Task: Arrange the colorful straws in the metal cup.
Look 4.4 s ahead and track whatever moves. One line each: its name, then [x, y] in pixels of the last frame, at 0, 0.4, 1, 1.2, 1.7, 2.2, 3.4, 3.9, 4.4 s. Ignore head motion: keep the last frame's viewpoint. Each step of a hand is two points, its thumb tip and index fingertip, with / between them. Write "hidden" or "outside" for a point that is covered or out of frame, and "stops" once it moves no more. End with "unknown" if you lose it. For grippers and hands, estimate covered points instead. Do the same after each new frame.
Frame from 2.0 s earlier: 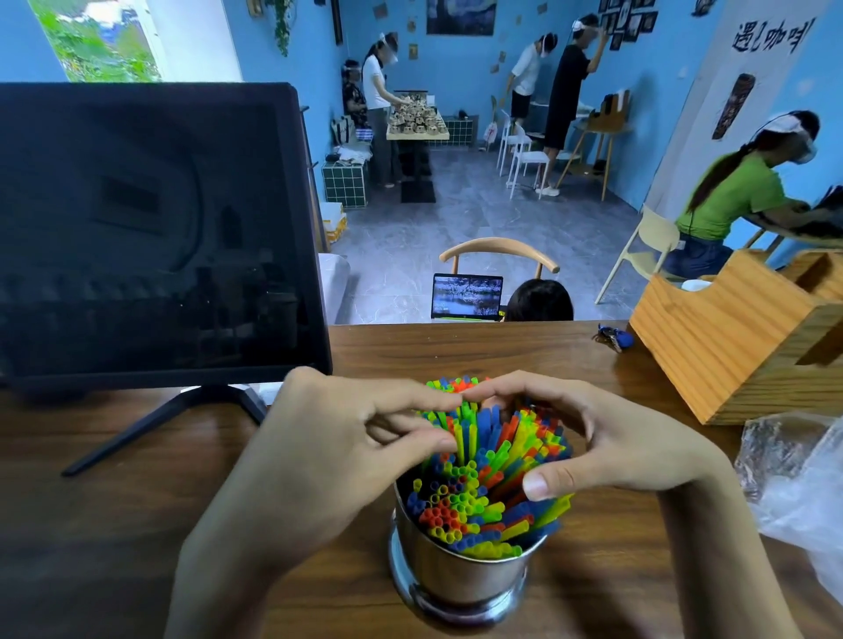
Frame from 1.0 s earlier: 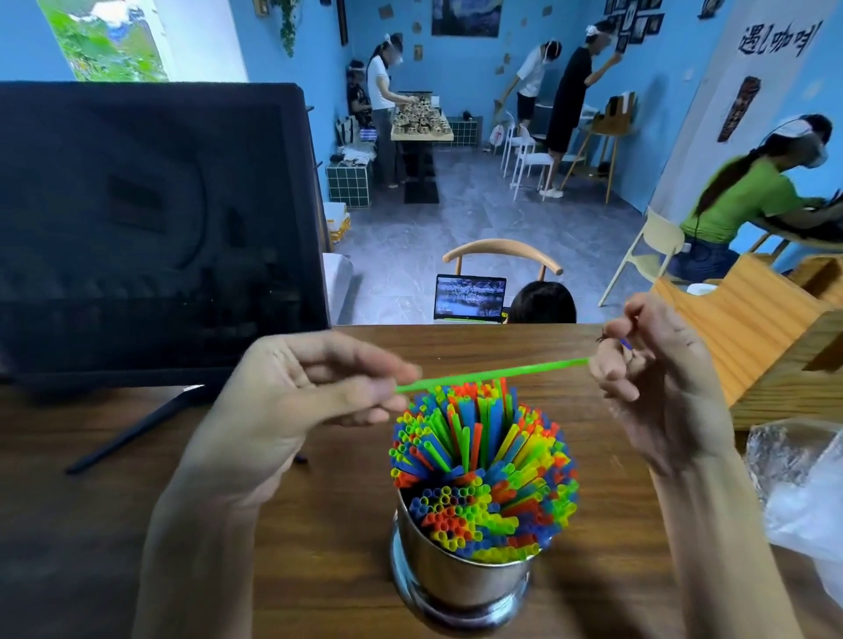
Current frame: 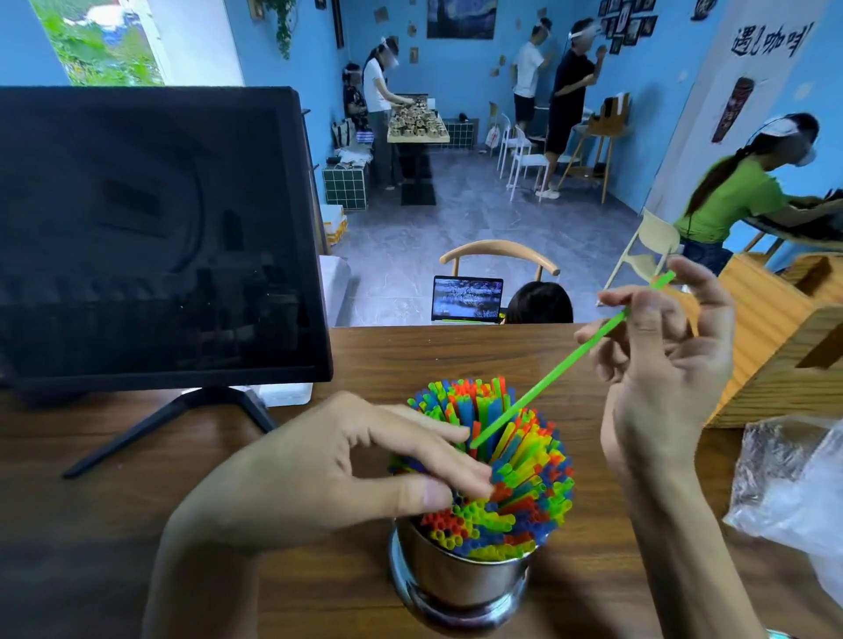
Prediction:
green straw: hidden hidden hidden hidden hidden hidden [471, 335] [573, 343] hidden
right hand: [643, 288]/[668, 270] [471, 406]/[482, 428] [500, 420]/[477, 387] [509, 463]/[481, 398] [490, 459]/[477, 425] [518, 472]/[491, 460] [489, 370]/[463, 341] [618, 268]/[593, 292] [485, 404]/[483, 418]

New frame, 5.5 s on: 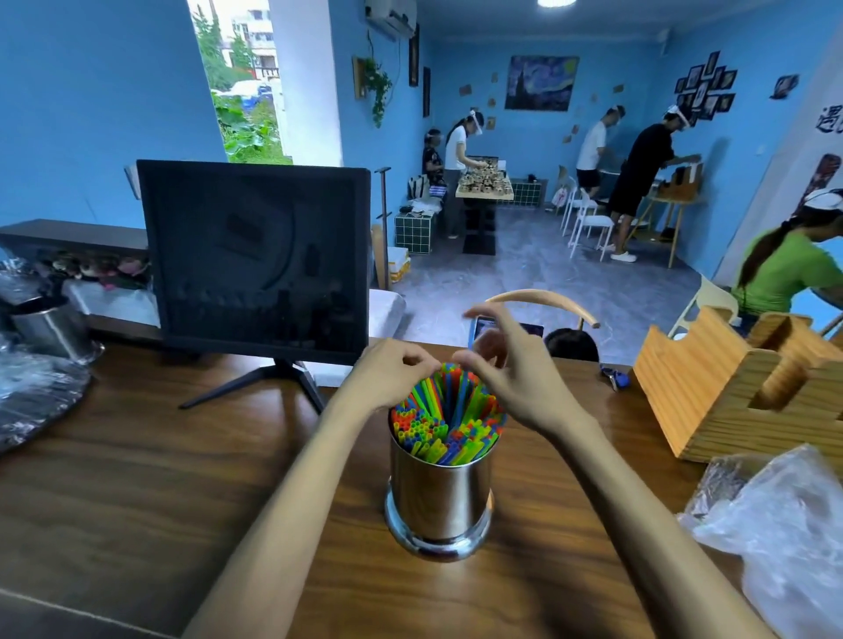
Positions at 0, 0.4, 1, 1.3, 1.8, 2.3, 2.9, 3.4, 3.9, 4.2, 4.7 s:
blue straw: hidden [445, 367] [477, 300] [486, 351] hidden hidden hidden hidden hidden hidden hidden
blue straw: hidden hidden hidden hidden hidden [440, 300] [472, 338] hidden hidden hidden hidden
yellow straw: hidden hidden hidden hidden hidden hidden hidden [450, 365] [458, 291] [504, 313] hidden
left hand: [438, 361]/[443, 369] [444, 331]/[440, 340] [388, 306]/[398, 308] [450, 368]/[449, 373] [452, 363]/[450, 370] [393, 258]/[403, 256] [441, 353]/[442, 358] [445, 333]/[451, 342] [394, 280]/[400, 279] [436, 370]/[432, 368] [453, 374]/[468, 371]
right hand: [454, 356]/[461, 325] [453, 355]/[450, 353] [527, 287]/[521, 294] [493, 302]/[496, 275] [482, 320]/[463, 358] [479, 331]/[475, 326] [470, 331]/[482, 279] [470, 346]/[464, 340] [516, 297]/[499, 299] [530, 279]/[520, 284] [474, 332]/[464, 368]

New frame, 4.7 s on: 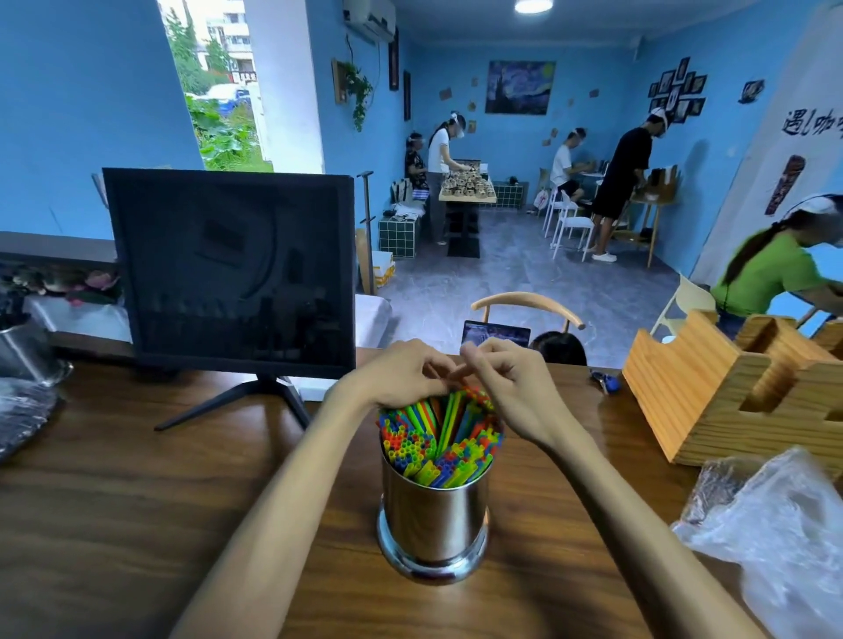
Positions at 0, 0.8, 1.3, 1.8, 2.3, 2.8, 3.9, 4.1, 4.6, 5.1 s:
red straw: hidden [435, 308] [478, 352] [413, 321] [423, 387] [430, 414] [430, 414] [430, 414] hidden hidden
red straw: hidden hidden hidden hidden hidden hidden [473, 322] [512, 348] [492, 363] [466, 396]
left hand: [445, 388]/[461, 384] [369, 290]/[376, 287] [441, 417]/[440, 414] [372, 309]/[363, 293] [424, 351]/[422, 332] [440, 378]/[441, 366] [404, 327]/[396, 333] [438, 376]/[426, 384] [444, 372]/[452, 366] [449, 378]/[461, 381]
right hand: [466, 345]/[456, 382] [500, 328]/[496, 327] [492, 304]/[515, 272] [492, 334]/[510, 336] [453, 374]/[459, 395] [451, 375]/[465, 395] [554, 309]/[540, 312] [548, 291]/[542, 280] [528, 295]/[533, 285] [465, 359]/[472, 348]

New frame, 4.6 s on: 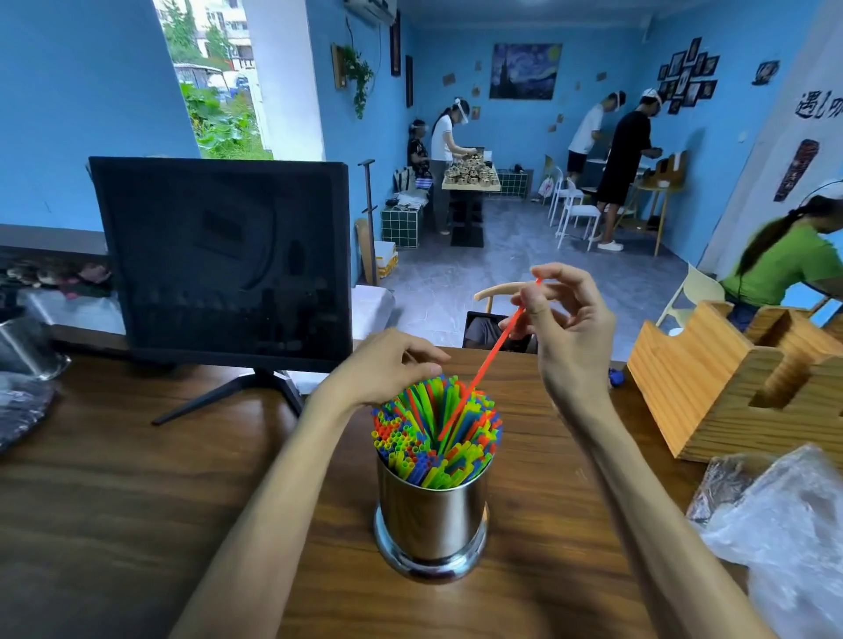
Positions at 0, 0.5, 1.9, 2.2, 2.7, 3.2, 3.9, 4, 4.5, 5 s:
red straw: [490, 358] [463, 393] hidden hidden hidden hidden hidden hidden hidden hidden
pair of blue straws: hidden hidden [487, 303] [468, 364] [444, 420] [444, 420] [444, 420] [444, 420] [444, 420] hidden
yellow and blue straw pair: hidden hidden hidden hidden hidden [417, 367] [435, 302] [451, 302] [462, 296] [463, 338]
left hand: [441, 366]/[450, 360] [446, 373]/[459, 376] [409, 339]/[410, 354] [397, 355]/[395, 370] [413, 370]/[412, 368] [412, 331]/[417, 332] [336, 287]/[337, 292] [354, 302]/[358, 312] [377, 333]/[390, 340] [383, 356]/[393, 363]
right hand: [527, 287]/[533, 277] [462, 354]/[469, 343] [526, 272]/[552, 252] [472, 317]/[486, 286] [441, 372]/[436, 378] [412, 382]/[407, 378] [501, 307]/[499, 295] [509, 293]/[516, 280] [509, 262]/[540, 242] [479, 285]/[489, 254]

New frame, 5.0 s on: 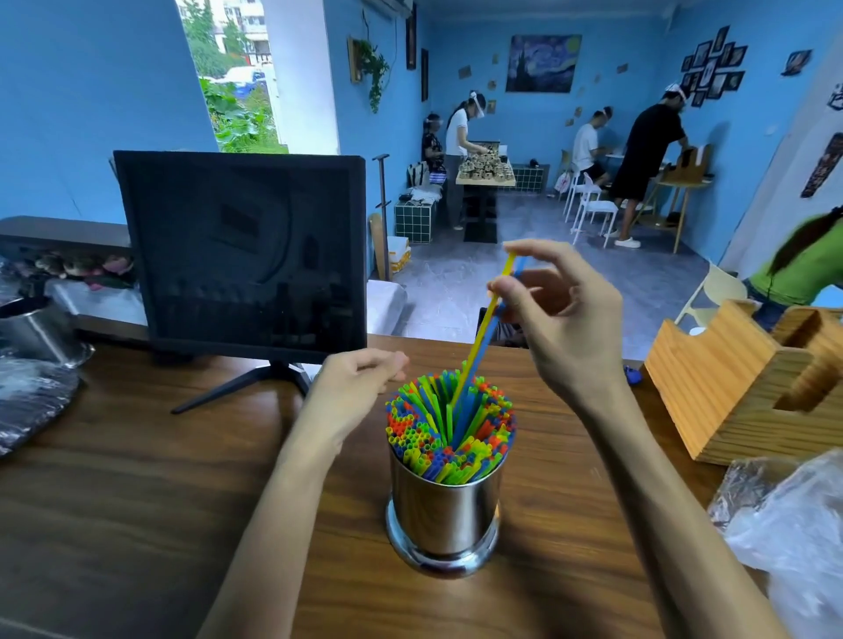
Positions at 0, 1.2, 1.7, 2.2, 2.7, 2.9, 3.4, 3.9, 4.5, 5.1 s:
bunch of red and blue straws: hidden [422, 373] [432, 329] [432, 343] [423, 356] [420, 349] [426, 347] [425, 353] [426, 366] [428, 367]
left hand: [400, 352]/[410, 359] [409, 355]/[424, 346] [415, 282]/[411, 245] [402, 282]/[404, 259] [384, 281]/[380, 270] [378, 277]/[372, 258] [392, 287]/[385, 268] [388, 297]/[384, 277] [392, 300]/[389, 289] [402, 306]/[402, 293]
right hand: [499, 281]/[509, 250] [420, 374]/[406, 363] [436, 358]/[430, 348] [447, 367]/[439, 353] [436, 378]/[424, 364] [442, 372]/[423, 366] [438, 381]/[431, 372] [441, 383]/[433, 376] [472, 337]/[474, 320] [457, 363]/[549, 245]

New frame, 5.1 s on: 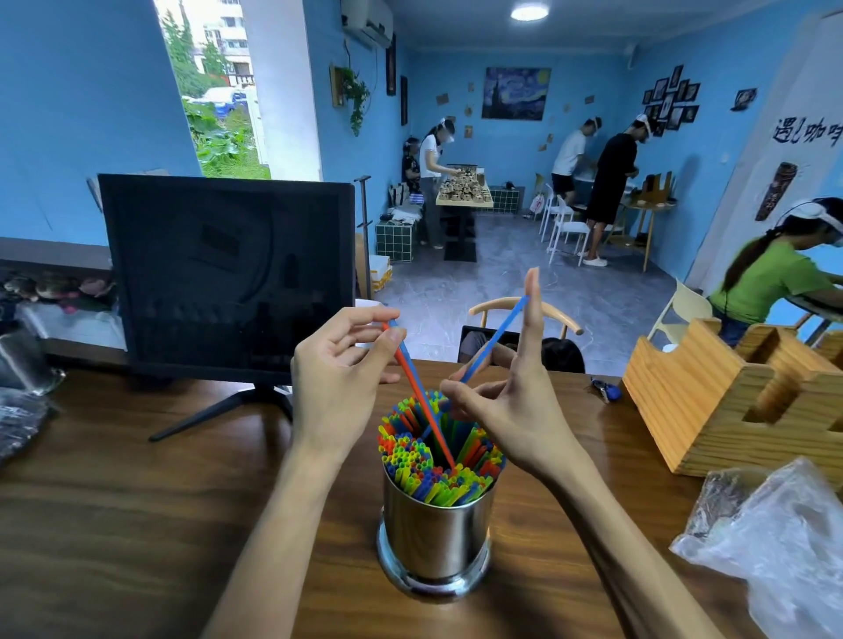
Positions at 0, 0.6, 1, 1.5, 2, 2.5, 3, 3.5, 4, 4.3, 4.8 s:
bunch of red and blue straws: [421, 389] [431, 381] [428, 378] [412, 326] [488, 338] hidden hidden hidden hidden hidden hidden
green straw: hidden hidden hidden hidden hidden hidden [445, 359] [503, 338] hidden hidden hidden
left hand: [395, 329]/[395, 317] [414, 324]/[413, 308] [431, 328]/[430, 287] [337, 280]/[326, 266] [421, 398]/[410, 386] [446, 385]/[463, 374] [438, 307]/[436, 306] [410, 357]/[402, 344] [439, 391]/[440, 397] [444, 382]/[430, 384] [352, 292]/[352, 293]
right hand: [448, 384]/[535, 271] [435, 393]/[446, 286] [438, 398]/[434, 292] [475, 359]/[471, 343] [537, 299]/[533, 286] [432, 409]/[436, 403] [452, 371]/[445, 348] [624, 305]/[571, 318] [445, 387]/[458, 393] [457, 376]/[452, 397] [487, 364]/[484, 354]

